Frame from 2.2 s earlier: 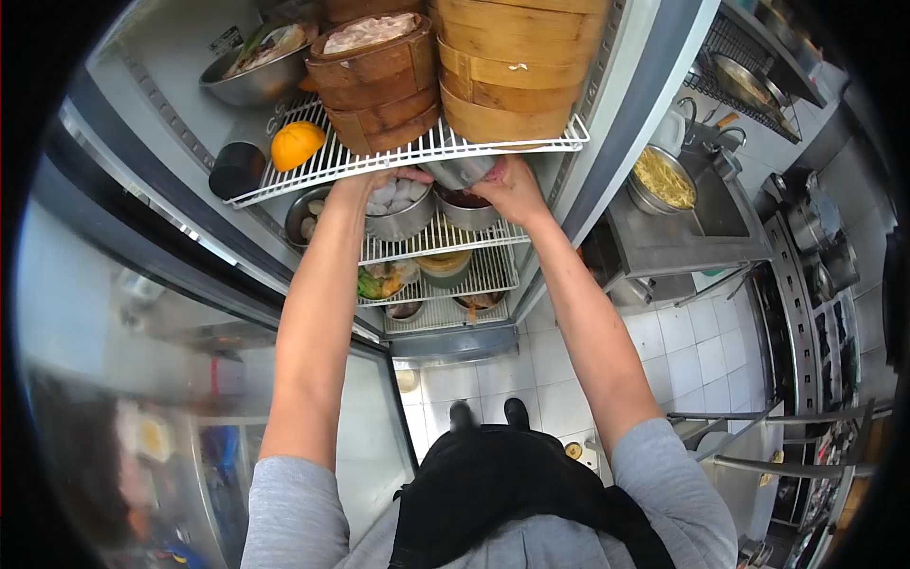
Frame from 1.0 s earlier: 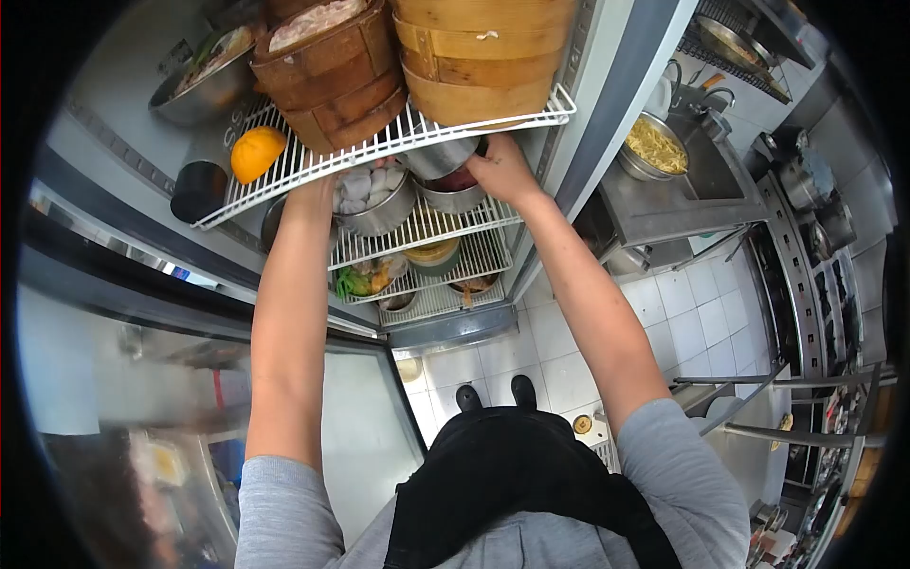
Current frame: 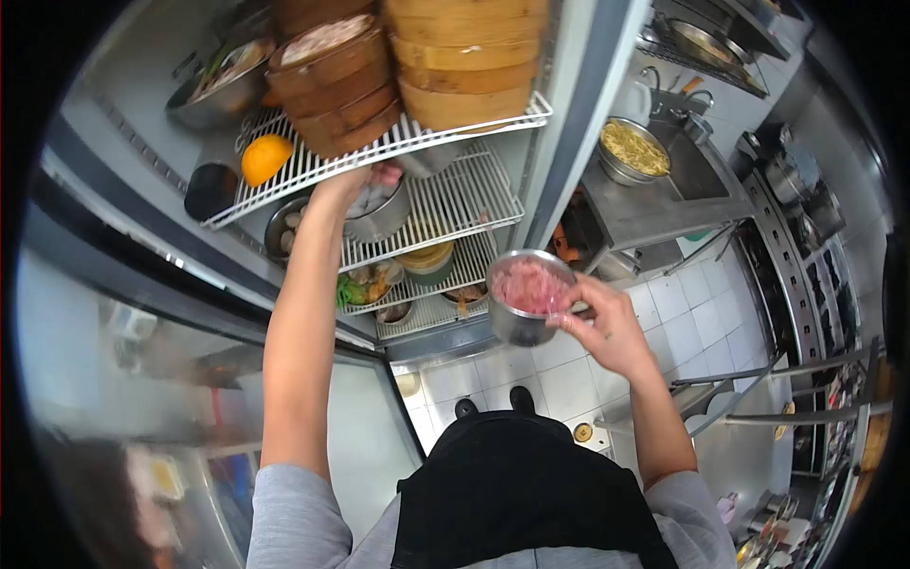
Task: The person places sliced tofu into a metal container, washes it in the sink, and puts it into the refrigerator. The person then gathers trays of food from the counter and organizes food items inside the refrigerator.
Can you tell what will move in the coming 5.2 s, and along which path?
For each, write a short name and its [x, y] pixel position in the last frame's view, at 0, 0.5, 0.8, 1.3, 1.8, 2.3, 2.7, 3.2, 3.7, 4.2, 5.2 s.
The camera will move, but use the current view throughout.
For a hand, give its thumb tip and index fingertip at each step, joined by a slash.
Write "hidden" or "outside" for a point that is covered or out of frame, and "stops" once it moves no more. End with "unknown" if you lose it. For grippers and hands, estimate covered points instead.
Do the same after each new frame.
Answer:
steel container of pink raw meat: [530, 296] [550, 342] [552, 343] [556, 306] [508, 244] [455, 196] [452, 191] [459, 195] [445, 195] [460, 202] [386, 190]
steel container of pale translucent pieces: [424, 156] [470, 168] [475, 158] stops
large steel container of white tofu: [375, 211] [375, 211] [375, 211] [375, 211] [375, 211] [375, 211] [375, 211] [375, 211] [375, 211] [375, 211] [365, 284]
left hand: [376, 128]/[390, 138] [439, 152]/[436, 156] [446, 152]/[439, 149] [484, 215]/[475, 212] [477, 236]/[488, 220] [446, 206]/[455, 184] [440, 203]/[454, 188] [441, 188]/[438, 175] [435, 348]/[426, 335] [443, 395]/[414, 382] [379, 307]/[357, 320]
right hand: [556, 324]/[566, 308] [578, 376]/[585, 358] [579, 378]/[584, 357] [588, 338]/[594, 321] [535, 280]/[540, 256] [468, 230]/[476, 213] [469, 212]/[477, 197] [477, 213]/[483, 197] [463, 214]/[468, 195] [476, 213]/[482, 196] [404, 202]/[396, 186]

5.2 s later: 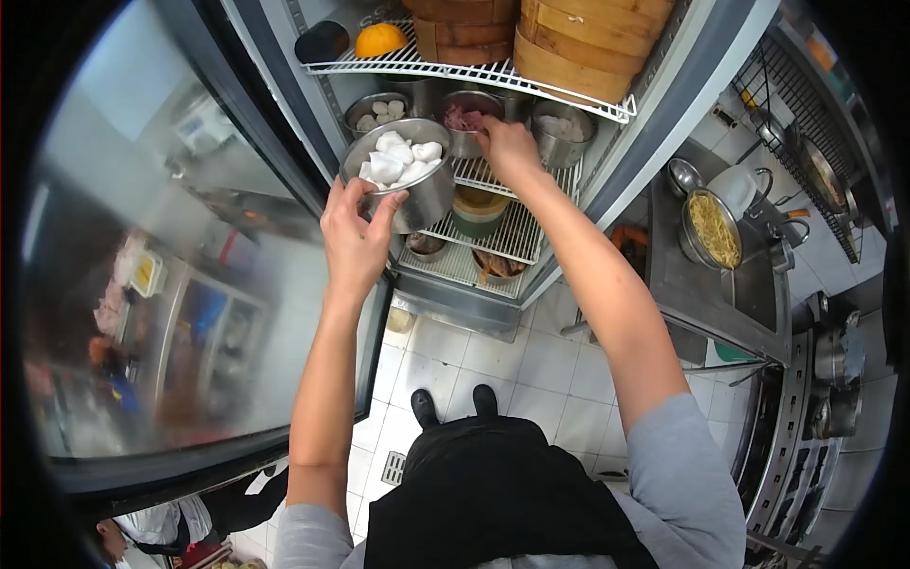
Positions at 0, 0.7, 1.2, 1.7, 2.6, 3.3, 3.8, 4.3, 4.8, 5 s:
steel container of pink raw meat: [469, 122] [460, 104] stops
large steel container of white tofu: [401, 174] [503, 144] [497, 149] stops
green tub with yellow lid: [479, 211] [479, 211] [479, 211] [479, 211] [479, 211] [469, 203] [508, 207] [513, 195] [509, 196] [501, 200]
left hand: [399, 193]/[375, 195] [507, 157]/[483, 146] [497, 180]/[445, 125] [413, 404]/[396, 392] [353, 437]/[351, 431] [349, 467]/[349, 469] [381, 488]/[381, 492] [381, 476]/[382, 479] [392, 479]/[393, 482] [382, 475]/[383, 478]
right hand: [478, 137]/[478, 121] [561, 168]/[567, 137] [547, 166]/[553, 134] [540, 114]/[536, 106] [502, 162]/[541, 134] [454, 227]/[489, 196] [509, 213]/[531, 199] [524, 199]/[537, 183] [523, 201]/[539, 185] [516, 204]/[529, 190]

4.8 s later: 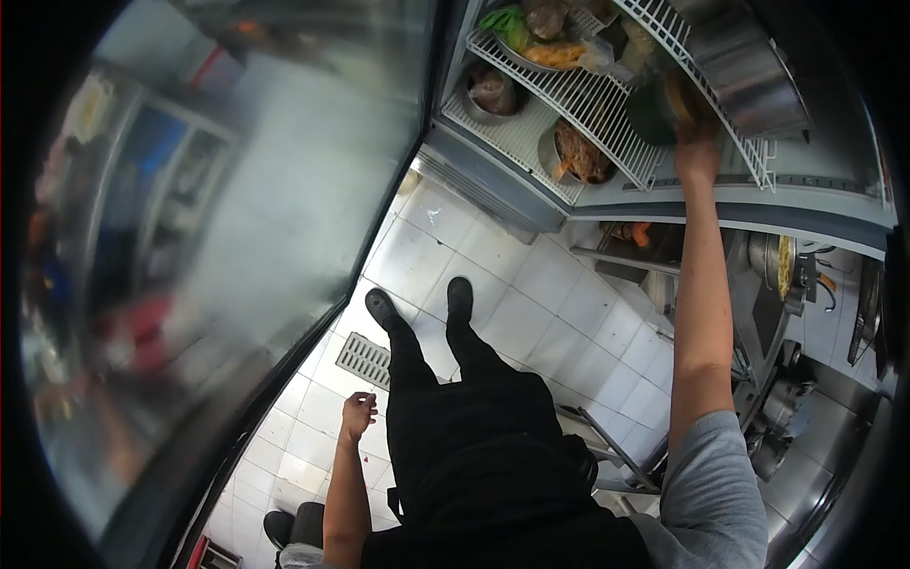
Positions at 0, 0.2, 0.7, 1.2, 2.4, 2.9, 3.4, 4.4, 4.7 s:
green tub with yellow lid: [664, 108] [662, 108] [625, 91] [638, 91] stops
glass refrigerator door: [227, 213] [227, 213] [227, 213] hidden [155, 187] [133, 227] stops
white basket tray of raw shrimp: hidden hidden hidden hidden hidden hidden [86, 113] [125, 137] [132, 163]
left hand: [374, 395]/[372, 396] [364, 390]/[362, 392] [313, 379]/[275, 360] [319, 349]/[305, 337] [80, 186]/[87, 185] [86, 122]/[91, 128] unknown
right hand: [678, 123]/[697, 118] [676, 124]/[691, 118] [628, 104]/[636, 101] [546, 253]/[562, 216] [274, 374]/[296, 359] [218, 348]/[240, 342] [99, 119]/[110, 119] [94, 179]/[106, 172] [92, 232]/[108, 245]

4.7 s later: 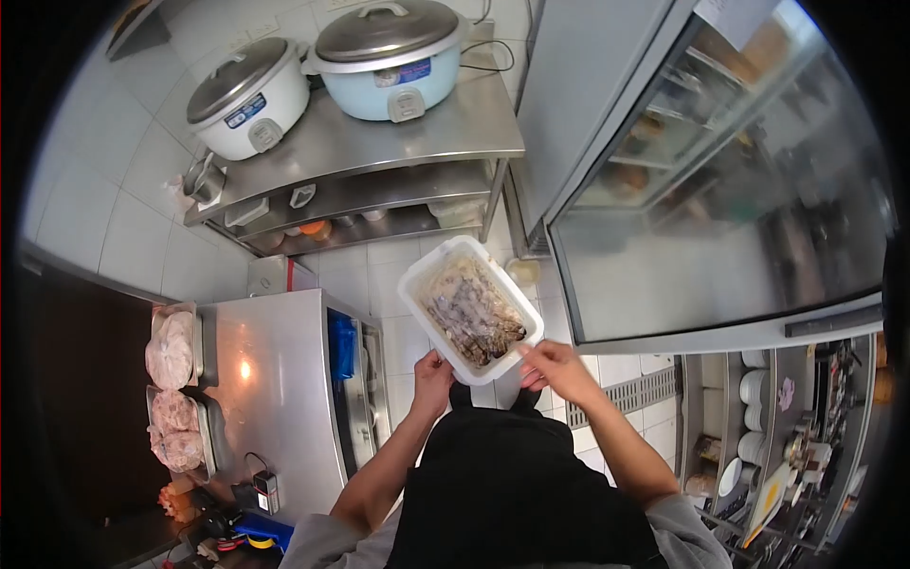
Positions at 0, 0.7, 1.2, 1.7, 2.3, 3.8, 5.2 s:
white tray of yellow rolls: hidden hidden hidden [251, 360] hidden [744, 343] [705, 188]
white basket tray of raw shrimp: [469, 310] [517, 335] [344, 335] [226, 339] [287, 345] [777, 413] [763, 276]
left hand: [450, 356]/[457, 355] [486, 375]/[492, 375] [349, 379]/[352, 372] [246, 364]/[247, 359] [271, 371]/[277, 360] [702, 350]/[703, 349] [677, 211]/[676, 209]
right hand: [521, 351]/[525, 361] [521, 355]/[536, 330] [479, 389]/[479, 372] [492, 387]/[494, 370] [555, 398]/[563, 391] [764, 445]/[765, 436] [768, 302]/[767, 298]

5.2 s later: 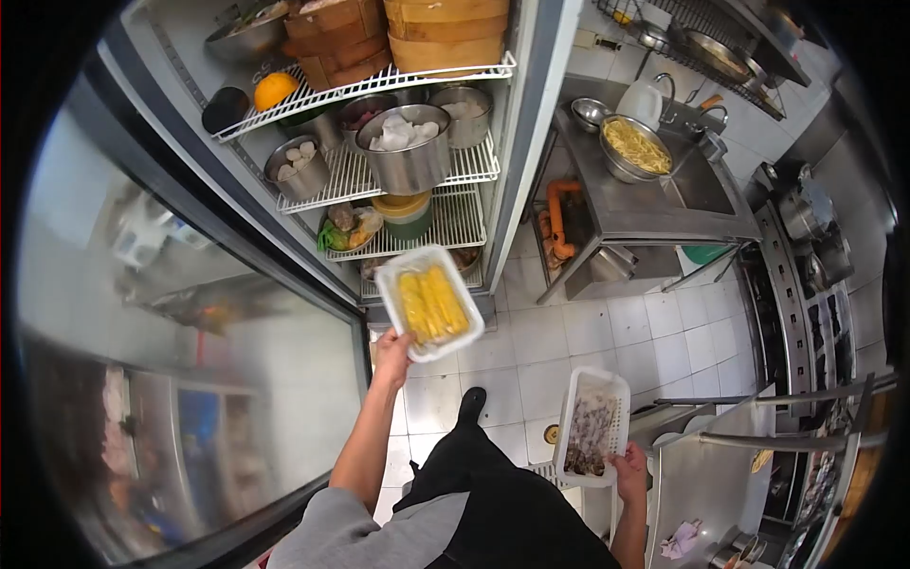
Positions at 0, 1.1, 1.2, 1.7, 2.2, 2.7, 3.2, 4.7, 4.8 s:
white tray of yellow rolls: [429, 303] [691, 482] stops
white basket tray of raw shrimp: [593, 427] [696, 524] stops
steel bowl of bagged vegetables: [348, 229] [348, 229] [348, 229] [348, 229] [346, 232] [370, 305] [371, 289] [370, 273] [371, 277]
small steel bowl of wrapped meat: [378, 269] [378, 269] [378, 269] [378, 269] [378, 269] [378, 269] hidden [418, 270] [418, 270]
left hand: [413, 332]/[416, 328] [686, 471]/[676, 467] [682, 465]/[671, 461] [347, 282]/[361, 287] [334, 242]/[335, 238] [357, 333]/[359, 331] [364, 313]/[365, 314] [373, 281]/[372, 280] [377, 286]/[374, 284]
right hand: [612, 457]/[615, 450] [682, 546]/[682, 543] [684, 545]/[681, 544] [616, 475]/[615, 470] [457, 290]/[453, 292] [453, 258]/[454, 251] [405, 276]/[403, 274] [431, 271]/[433, 273] [429, 269]/[432, 272]

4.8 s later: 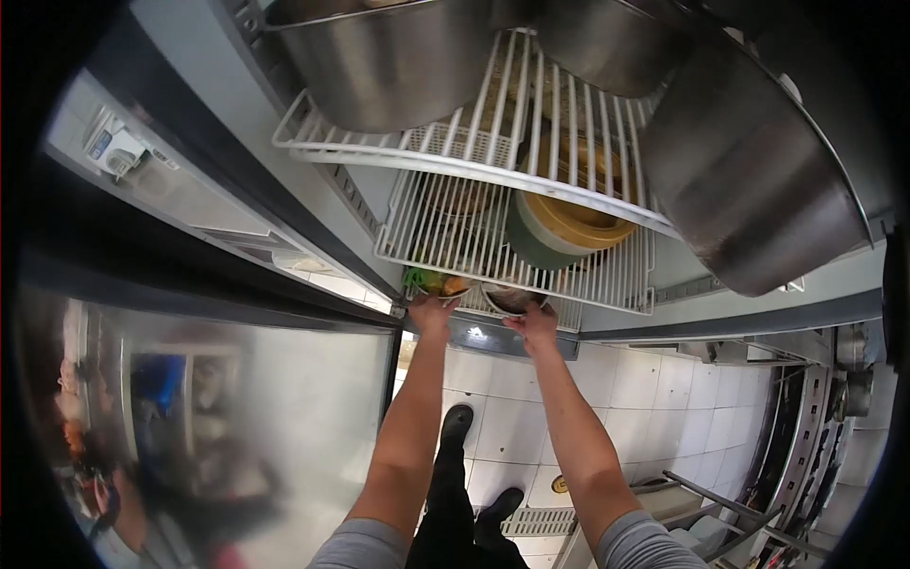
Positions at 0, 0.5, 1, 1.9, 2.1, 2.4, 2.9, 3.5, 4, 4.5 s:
white tray of yellow rolls: outside outside outside [666, 563] [594, 488] [475, 283] [487, 245] [483, 220] hidden hidden
white basket tray of raw shrimp: outside outside outside outside outside [704, 566] [718, 550] [783, 481] [817, 445] [821, 473]
left hand: [436, 293]/[432, 286] [509, 462]/[504, 463] outside outside [546, 528]/[539, 524] [467, 336]/[461, 343] [499, 283]/[505, 290] [527, 468]/[523, 462] [789, 387]/[783, 389] [822, 456]/[818, 455]
right hand: [527, 298]/[527, 301] [563, 468]/[559, 463] outside outside outside outside outside [770, 516]/[766, 518] [806, 474]/[801, 477] [815, 487]/[808, 494]

